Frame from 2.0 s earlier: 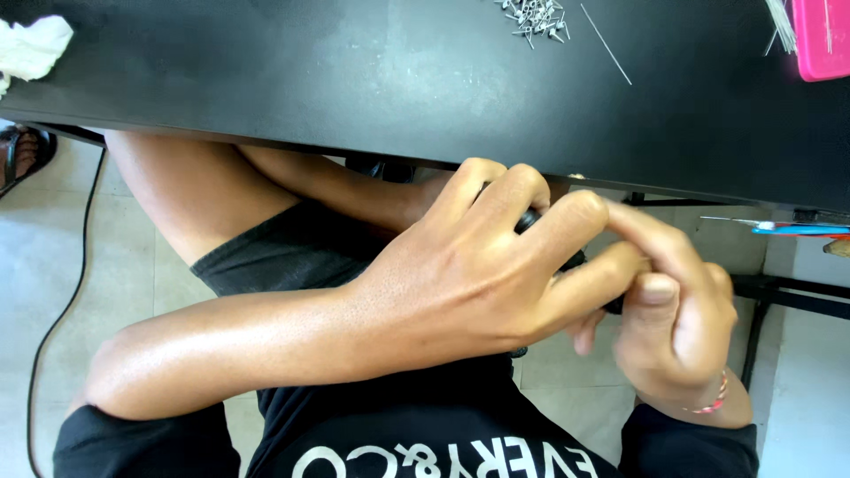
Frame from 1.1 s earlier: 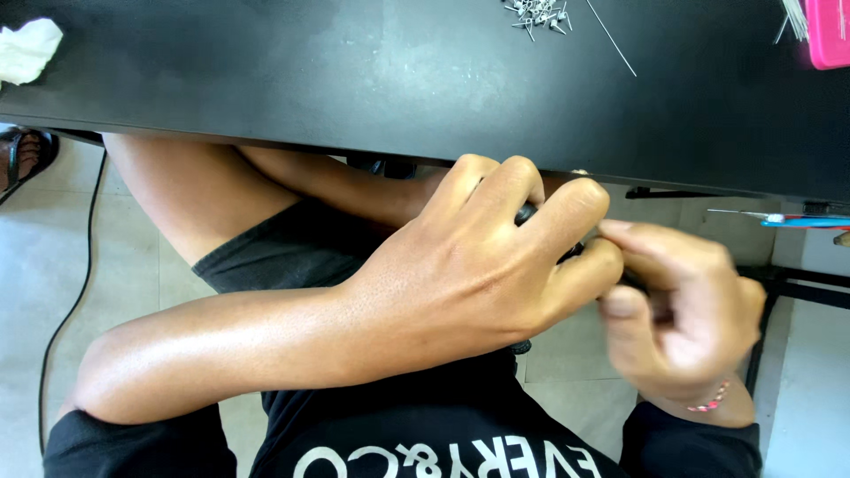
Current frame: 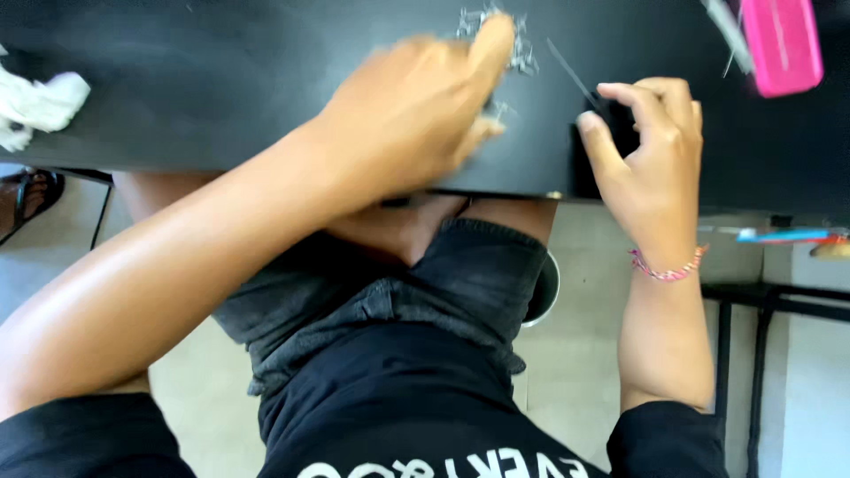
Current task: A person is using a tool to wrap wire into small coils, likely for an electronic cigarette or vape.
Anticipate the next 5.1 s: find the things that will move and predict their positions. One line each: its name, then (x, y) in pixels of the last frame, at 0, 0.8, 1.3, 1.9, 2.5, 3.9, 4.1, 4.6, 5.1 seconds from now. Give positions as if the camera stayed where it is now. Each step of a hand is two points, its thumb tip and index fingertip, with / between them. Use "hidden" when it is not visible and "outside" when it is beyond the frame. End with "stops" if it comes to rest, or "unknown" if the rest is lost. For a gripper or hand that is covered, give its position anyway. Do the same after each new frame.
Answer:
black coiling tool with metal rod: (487, 105) (520, 96) (513, 242) (509, 321) (516, 302) (506, 244) (508, 239) (485, 212) (508, 235)
black cylindrical winding cap: (624, 130) (602, 217) hidden hidden hidden (571, 265) (585, 279) (578, 267) (595, 309)
thin silver wire piece: (571, 72) (551, 169) (557, 224) (570, 339) hidden (548, 322) (529, 335) hidden hidden
left hand: (491, 133)/(481, 62) (543, 148)/(533, 162) (501, 245)/(490, 231) (497, 298)/(499, 282) (510, 315)/(562, 312) (553, 264)/(542, 249) (538, 240)/(527, 258) (519, 217)/(523, 247) (545, 234)/(554, 260)
right hand: (590, 116)/(598, 92) (574, 180)/(575, 171) (640, 249)/(638, 259) (616, 335)/(607, 335) (599, 337)/(600, 348) (562, 209)/(567, 294) (630, 273)/(539, 289) (545, 288)/(595, 255) (620, 262)/(590, 240)

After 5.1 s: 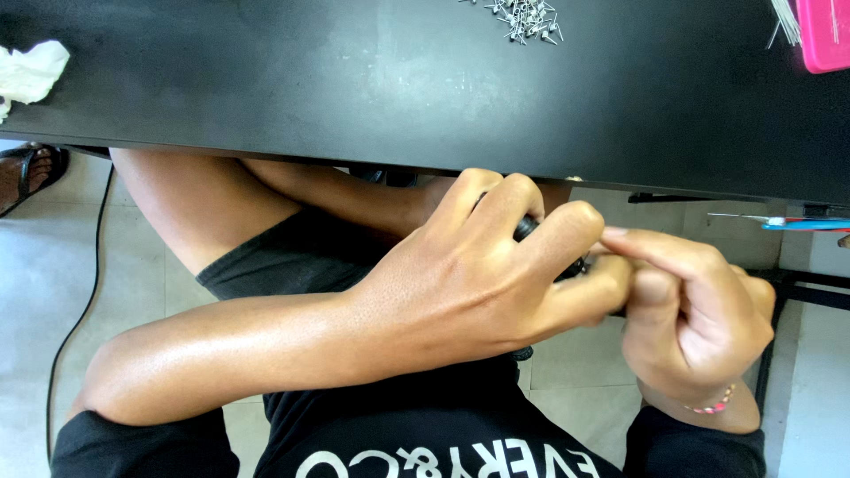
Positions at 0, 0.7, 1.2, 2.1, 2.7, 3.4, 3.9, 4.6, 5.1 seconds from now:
black coiling tool with metal rod: (529, 228) (523, 226) (519, 225) (519, 227) (540, 238) (524, 228) (513, 244) (511, 218) (471, 240)
black cylindrical winding cap: (620, 308) (589, 269) (621, 291) (616, 281) (613, 274) (619, 281) (624, 287) (581, 250) (507, 285)
thin silver wire piece: hidden hidden hidden hidden hidden hidden (605, 285) (537, 228) hidden
left hand: (573, 229)/(581, 259) (541, 204)/(584, 219) (553, 223)/(545, 263) (549, 240)/(577, 270) (525, 212)/(547, 244) (555, 223)/(548, 265) (606, 304)/(597, 326) (536, 245)/(518, 214) (505, 54)/outside
right hand: (652, 258)/(617, 231) (580, 274)/(606, 269) (592, 297)/(608, 232) (661, 262)/(631, 222) (596, 292)/(619, 219) (613, 291)/(620, 233) (661, 221)/(561, 222) (556, 244)/(546, 225) (473, 271)/(459, 274)

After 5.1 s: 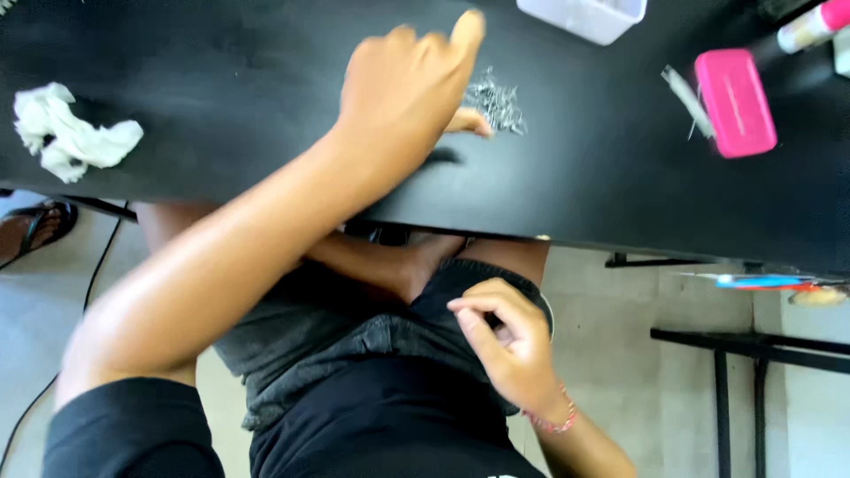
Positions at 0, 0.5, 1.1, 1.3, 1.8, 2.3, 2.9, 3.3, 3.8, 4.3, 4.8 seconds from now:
black coiling tool with metal rod: (462, 277) (436, 294) (374, 120) (375, 134) stops
black cylindrical winding cap: (493, 320) (472, 280) (394, 103) (395, 113) stops
pile of small wire coils: (494, 105) (494, 105) (460, 91) (494, 95) (521, 106) (522, 105) (533, 108) (540, 111) (545, 99) outside hidden
left hand: (484, 140)/(450, 56) (475, 307)/(486, 270) (408, 126)/(407, 93) (410, 137)/(407, 100) (414, 132)/(407, 102) (418, 131)/(407, 108) (417, 132)/(408, 106) stops
right hand: (463, 308)/(452, 311) (475, 288)/(475, 237) (442, 93)/(444, 71) (470, 82)/(475, 84) (505, 90)/(513, 102) (531, 68)/(524, 72) (512, 93)/(503, 94) (526, 126)/(518, 99) (548, 114)/(531, 102) outside outside

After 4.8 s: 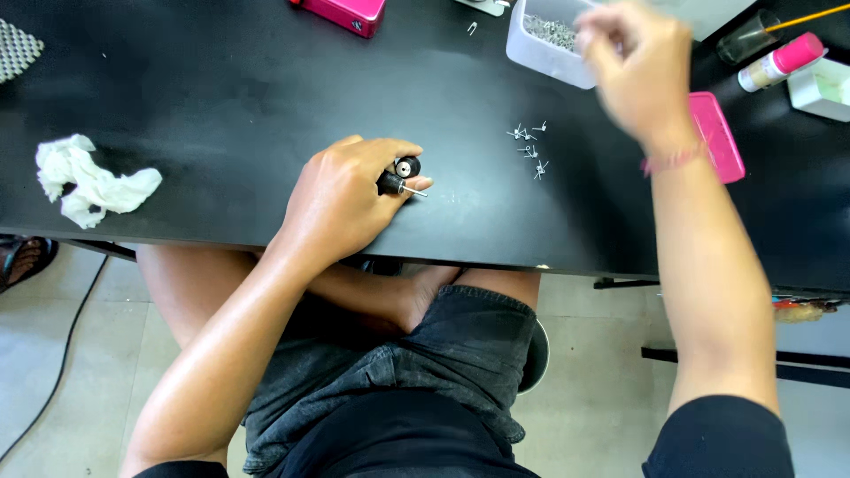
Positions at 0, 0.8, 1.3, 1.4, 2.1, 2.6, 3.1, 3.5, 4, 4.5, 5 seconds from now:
black coiling tool with metal rod: (390, 183) (392, 185) (393, 187) (392, 186) (395, 185) (396, 186) (447, 228) (517, 280) (499, 240) (504, 256) (509, 275)
black cylindrical winding cap: (406, 166) (407, 169) (407, 170) (407, 169) (413, 169) (416, 169) (469, 214) (580, 263) (609, 217) (609, 277) hidden
small cluster of a few wire coils: (530, 146) (532, 171) (551, 122) (583, 71) hidden hidden hidden hidden hidden hidden hidden
bundle of straight wires: (670, 142) (670, 142) (670, 142) (668, 139) (659, 126) (643, 133) (599, 184) (601, 182) (578, 174) (571, 189) (571, 189)
left hand: (423, 182)/(415, 152) (423, 181)/(414, 155) (423, 183)/(414, 157) (421, 183)/(414, 157) (429, 184)/(422, 154) (429, 185)/(426, 155) (480, 234)/(484, 205) (549, 318)/(555, 222) (527, 262)/(526, 214) (526, 240)/(526, 193) (515, 288)/(511, 265)
right hand: (588, 33)/(577, 28) (540, 172)/(530, 170) (560, 130)/(552, 129) (589, 80)/(581, 80) (679, 138)/(692, 126) (664, 153)/(658, 159) (611, 216)/(593, 223) (598, 261)/(596, 250) (598, 194)/(594, 196) (587, 249)/(577, 269) (609, 309)/(606, 307)

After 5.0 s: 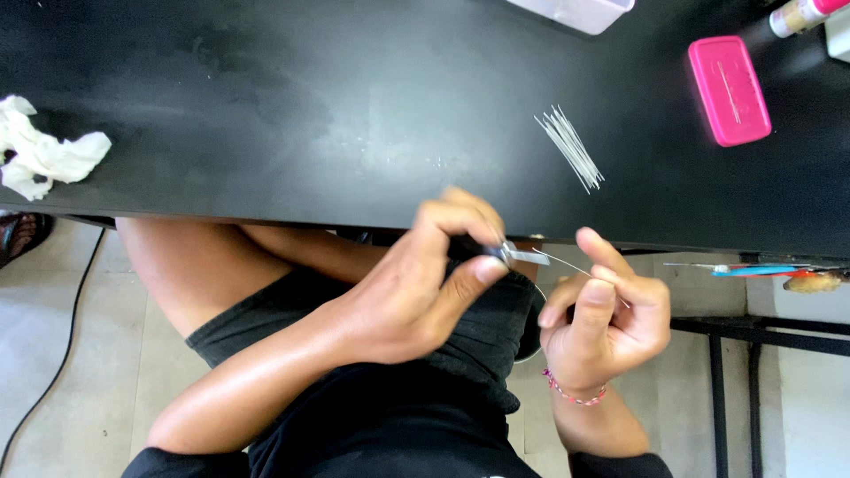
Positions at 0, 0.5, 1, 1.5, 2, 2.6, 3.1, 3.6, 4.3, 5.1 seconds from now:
black coiling tool with metal rod: (481, 250) (506, 341) (500, 340) (493, 282) (498, 293) (490, 295) (500, 276) (495, 282) (488, 291) (473, 277)
black cylindrical winding cap: hidden hidden hidden (565, 260) (576, 304) (545, 306) (554, 296) (544, 299) (557, 333) (564, 326)
thin silver wire piece: (576, 270) (544, 350) (538, 360) (525, 241) (525, 248) (519, 297) (515, 335) (521, 338) (529, 343) hidden
left hand: (487, 265)/(484, 238) (490, 321)/(496, 317) (501, 354)/(519, 331) (492, 295)/(518, 267) (506, 305)/(520, 283) (523, 317)/(520, 277) (489, 257)/(501, 277) (487, 259)/(516, 258) (494, 271)/(496, 309) (493, 272)/(497, 300)
right hand: (602, 286)/(599, 283) (569, 360)/(568, 354) (566, 378)/(565, 364) (570, 279)/(575, 254) (580, 316)/(576, 288) (556, 294)/(551, 304) (546, 305)/(556, 269) (534, 304)/(564, 291) (574, 313)/(532, 266) (551, 336)/(571, 263)

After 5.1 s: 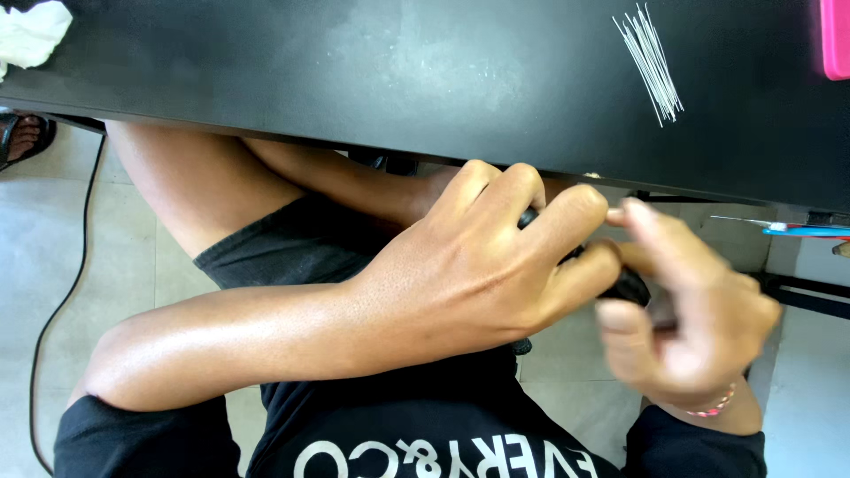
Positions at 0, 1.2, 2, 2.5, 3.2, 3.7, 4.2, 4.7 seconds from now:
black coiling tool with metal rod: (530, 220) (528, 216) (532, 218) (526, 213) (502, 105) (491, 55) (546, 20) (613, 267)
black cylindrical winding cap: (627, 287) (630, 287) (616, 304) (628, 275) (682, 112) (689, 104) (652, 183) (654, 294)
bundle of straight wires: (649, 64) (649, 64) (649, 64) (649, 64) (649, 64) (661, 39) (712, 33) (712, 33)
thin silver wire piece: hidden hidden hidden (633, 263) outside stops
left hand: (559, 217)/(557, 253) (589, 227)/(577, 242) (552, 214)/(576, 256) (621, 292)/(603, 283) (510, 83)/outside (524, 88)/(487, 51) (587, 118)/(598, 56) (603, 258)/(591, 237)
right hand: (610, 298)/(645, 209) (610, 292)/(621, 193) (656, 250)/(622, 225) (676, 218)/(568, 193) (641, 78)/(671, 61) (671, 68)/(672, 77) (620, 140)/(612, 169) (702, 286)/(688, 274)

